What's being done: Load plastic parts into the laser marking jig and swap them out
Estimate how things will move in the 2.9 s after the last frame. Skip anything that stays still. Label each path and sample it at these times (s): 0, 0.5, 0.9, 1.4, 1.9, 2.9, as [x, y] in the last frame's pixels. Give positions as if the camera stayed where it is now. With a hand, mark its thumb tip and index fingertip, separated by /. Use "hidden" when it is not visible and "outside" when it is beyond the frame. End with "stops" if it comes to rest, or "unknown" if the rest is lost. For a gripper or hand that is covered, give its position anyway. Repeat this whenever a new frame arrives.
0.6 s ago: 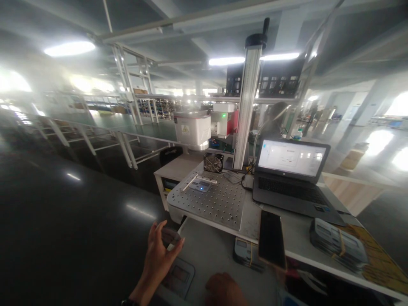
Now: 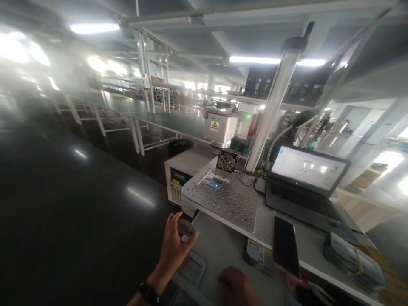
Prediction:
right hand: [225, 289]/[219, 284] [228, 294]/[221, 286] [222, 298]/[214, 289] [218, 296]/[211, 290] [214, 294]/[212, 288] [265, 249]/[276, 238]

